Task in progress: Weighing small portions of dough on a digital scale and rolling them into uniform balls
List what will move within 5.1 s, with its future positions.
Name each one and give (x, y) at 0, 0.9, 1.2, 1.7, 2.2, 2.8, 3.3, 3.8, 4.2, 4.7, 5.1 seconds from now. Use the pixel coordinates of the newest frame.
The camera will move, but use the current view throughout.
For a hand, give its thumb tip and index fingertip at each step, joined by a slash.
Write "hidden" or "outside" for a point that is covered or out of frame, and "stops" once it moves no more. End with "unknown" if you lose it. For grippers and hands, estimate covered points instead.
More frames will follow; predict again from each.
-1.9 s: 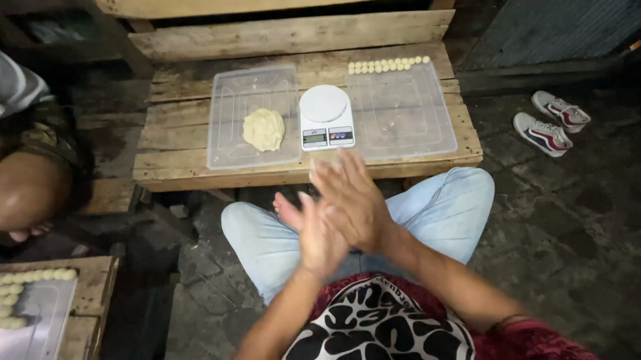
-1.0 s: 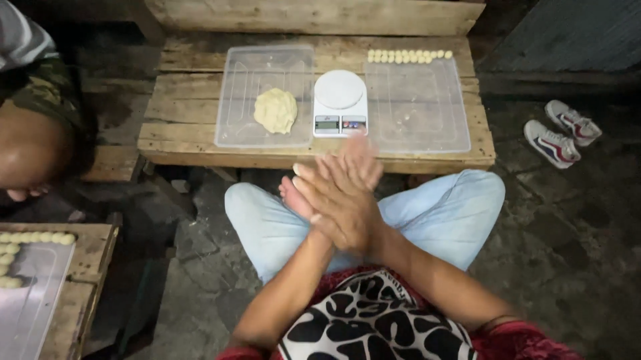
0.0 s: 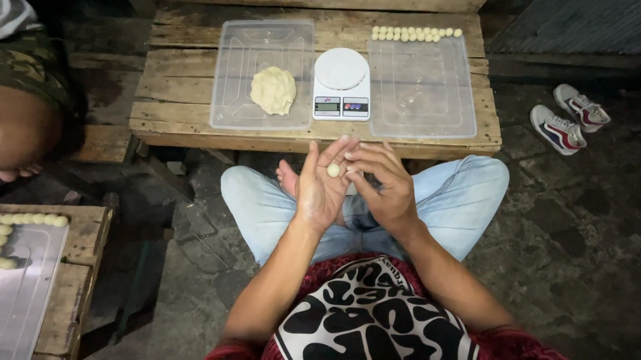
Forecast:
small dough ball: (334, 170) (362, 165) (418, 140) (457, 70) (442, 55) stops
left hand: (308, 142)/(345, 136) (315, 145)/(343, 135) (354, 178)/(351, 172) (367, 204)/(363, 194) (370, 196)/(366, 189) (370, 197)/(365, 190) (365, 200)/(365, 183) (361, 189)/(358, 189) (357, 187)/(356, 187) (358, 191)/(356, 192) (361, 193)/(362, 196)
right hand: (347, 172)/(347, 166) (364, 175)/(368, 156) (424, 132)/(416, 128) (471, 59)/(463, 61) (470, 57)/(460, 59) (461, 54)/(456, 51) (400, 60)/(398, 55) (283, 110)/(289, 93) (285, 113)/(287, 103) (290, 108)/(293, 106) (289, 100)/(294, 100)

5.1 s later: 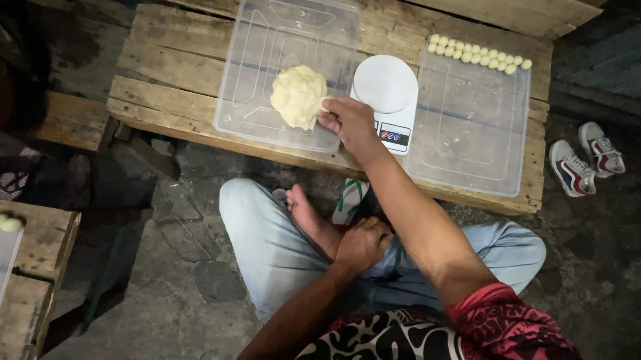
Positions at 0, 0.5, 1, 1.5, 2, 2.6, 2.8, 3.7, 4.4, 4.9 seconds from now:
small dough portion: (327, 104) (381, 82) (380, 90) (381, 91) (381, 91) (383, 86) (383, 84) (380, 90) (380, 90) (385, 95)
left hand: (389, 237)/(387, 236) (390, 237)/(386, 235) (388, 237)/(386, 234) (390, 237)/(388, 234) (391, 240)/(387, 236) (389, 239)/(386, 236) (388, 239)/(386, 237) (388, 237)/(385, 233) (377, 97)/(369, 83) (388, 101)/(386, 93)
right hand: (324, 103)/(328, 101) (391, 84)/(384, 77) (393, 82)/(388, 84) (317, 118)/(318, 99) (315, 111)/(317, 104) (351, 88)/(353, 85) (394, 82)/(388, 81) (409, 87)/(412, 81) (361, 200)/(368, 205) (373, 190)/(378, 193)

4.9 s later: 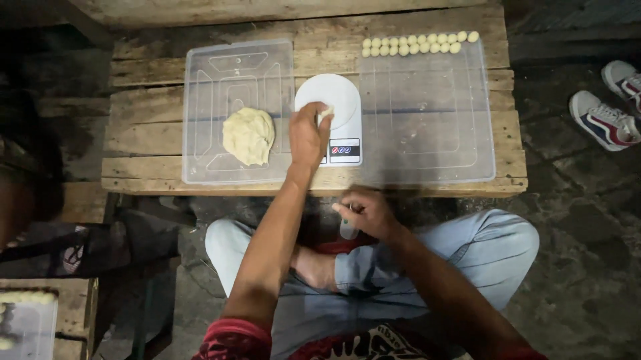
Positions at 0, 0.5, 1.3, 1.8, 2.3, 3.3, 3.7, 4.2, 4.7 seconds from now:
small dough portion: (327, 112) (330, 175) (322, 177) (327, 172) (333, 167) (343, 156) (341, 159) (342, 156) (323, 107)
left hand: (331, 117)/(326, 110) (328, 184)/(324, 173) (320, 182)/(309, 166) (316, 168)/(321, 171) (331, 175)/(326, 162) (246, 143)/(244, 135) (245, 142)/(241, 142) (347, 163)/(348, 149) (323, 110)/(319, 105)
right hand: (334, 209)/(341, 209) (339, 177)/(336, 169) (329, 183)/(326, 172) (330, 179)/(331, 164) (337, 170)/(335, 160) (344, 159)/(345, 150) (341, 162)/(343, 153) (353, 159)/(349, 153) (366, 148)/(353, 144)

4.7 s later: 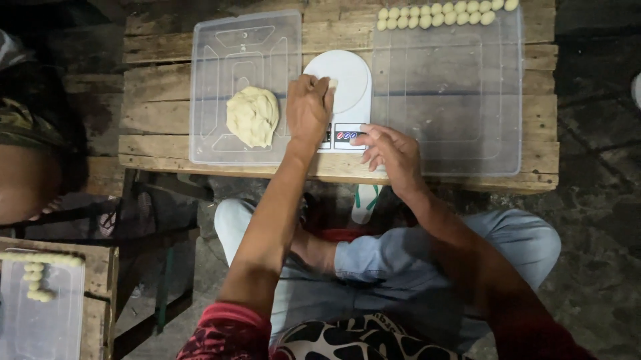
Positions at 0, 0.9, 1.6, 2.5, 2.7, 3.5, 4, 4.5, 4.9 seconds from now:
small dough portion: (332, 85) (317, 88) hidden hidden hidden hidden hidden hidden (332, 216)
left hand: (332, 89)/(328, 83) (364, 205)/(366, 196) (310, 188)/(337, 179) (289, 224)/(265, 213) (283, 228)/(280, 203) (284, 231)/(285, 212) (262, 231)/(307, 189) (266, 231)/(301, 206) (320, 188)/(344, 191)
right hand: (377, 132)/(364, 127) (320, 97)/(322, 77) (295, 218)/(298, 215) (251, 254)/(240, 222) (235, 289)/(219, 249) (267, 249)/(273, 228) (267, 303)/(251, 248) (300, 231)/(289, 194) (332, 225)/(333, 190)

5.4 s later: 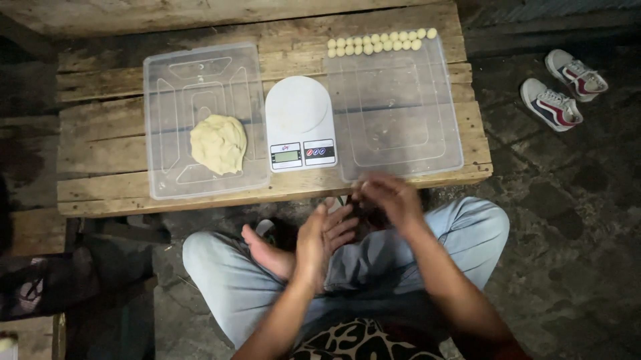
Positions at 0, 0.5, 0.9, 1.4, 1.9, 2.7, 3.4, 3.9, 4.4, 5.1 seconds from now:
small dough portion: (358, 149) (394, 83) (420, 36) stops
small dough portion: hidden hidden hidden hidden hidden hidden hidden hidden (222, 168) (269, 107)
left hand: (320, 208)/(335, 206) (355, 248)/(351, 232) (354, 247)/(351, 236) (356, 247)/(353, 235) (357, 244)/(353, 239) (346, 246)/(341, 252) (346, 249)/(342, 258) (344, 245)/(342, 257) (345, 245)/(342, 255) (349, 241)/(346, 242)
right hand: (363, 186)/(366, 177) (437, 56)/(434, 46) (437, 48)/(441, 39) (441, 53)/(444, 41) (428, 74)/(435, 44) (231, 182)/(242, 165) (228, 167)/(240, 159) (233, 166)/(242, 162) (231, 157)/(238, 159) (289, 104)/(289, 97)

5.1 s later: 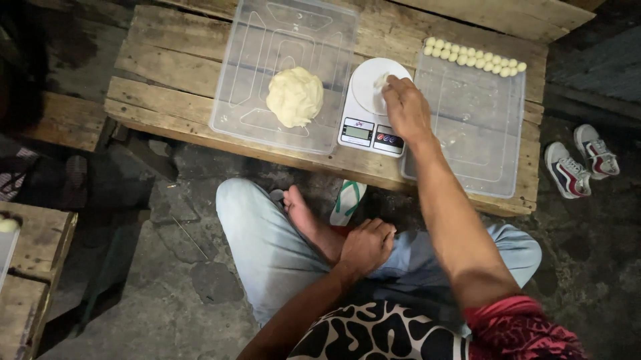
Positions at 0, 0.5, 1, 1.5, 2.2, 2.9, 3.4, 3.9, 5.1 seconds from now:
left hand: (393, 236)/(388, 236) (393, 235)/(388, 236) (392, 235)/(386, 237) (393, 234)/(388, 235) (390, 235)/(383, 244) (387, 235)/(379, 248) (385, 228)/(385, 237) (393, 236)/(388, 233) (381, 99)/(375, 90)
right hand: (388, 87)/(384, 81) (387, 91)/(395, 92) (403, 82)/(399, 79) (311, 122)/(315, 102) (303, 118)/(314, 103) (311, 117)/(316, 113) (325, 111)/(325, 113) (392, 83)/(392, 78) (379, 191)/(375, 193)

